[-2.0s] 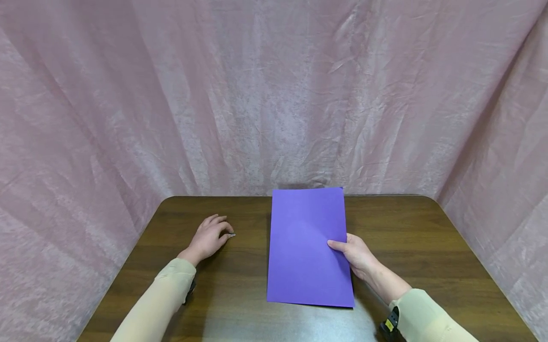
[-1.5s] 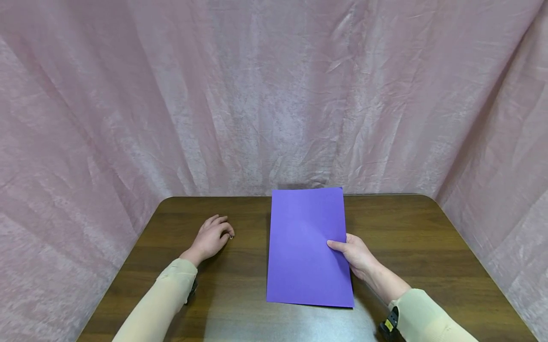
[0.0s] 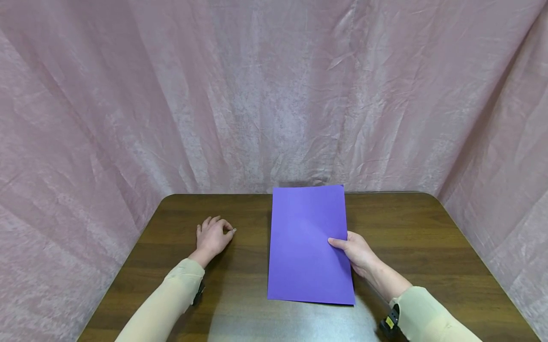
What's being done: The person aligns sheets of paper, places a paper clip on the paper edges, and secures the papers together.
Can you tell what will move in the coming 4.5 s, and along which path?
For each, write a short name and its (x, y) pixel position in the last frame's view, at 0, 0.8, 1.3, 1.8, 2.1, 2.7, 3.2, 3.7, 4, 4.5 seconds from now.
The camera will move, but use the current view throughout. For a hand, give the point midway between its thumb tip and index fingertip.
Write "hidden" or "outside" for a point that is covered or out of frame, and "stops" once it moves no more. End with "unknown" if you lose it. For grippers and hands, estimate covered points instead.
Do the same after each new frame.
small white paper clip: (234, 230) (234, 232) (234, 232) (235, 232) (235, 232) (234, 232) (235, 232) (235, 232) (231, 219) (232, 217)
left hand: (231, 231) (231, 232) (227, 230) (231, 231) (231, 231) (231, 232) (232, 232) (231, 232) (228, 219) (229, 215)

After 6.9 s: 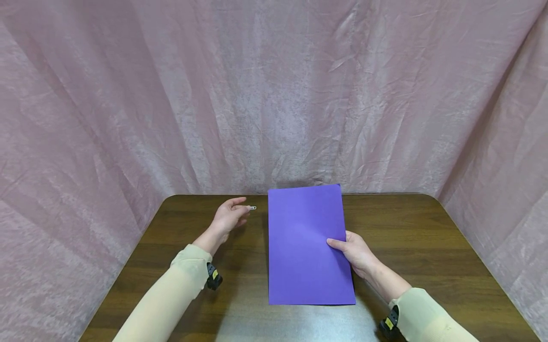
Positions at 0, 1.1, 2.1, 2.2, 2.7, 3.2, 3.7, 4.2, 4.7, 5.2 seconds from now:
small white paper clip: (252, 207) (254, 199) (259, 196) stops
left hand: (246, 202) (248, 194) (252, 191) (253, 191) (254, 190) stops

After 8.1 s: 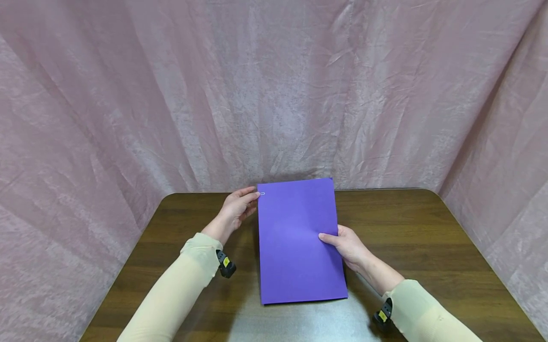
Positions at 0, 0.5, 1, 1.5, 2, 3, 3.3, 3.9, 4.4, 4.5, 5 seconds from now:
left hand: (255, 191) (255, 192) (254, 190) (250, 194) (256, 209) (276, 232) (278, 234) (280, 236) (276, 235) stops

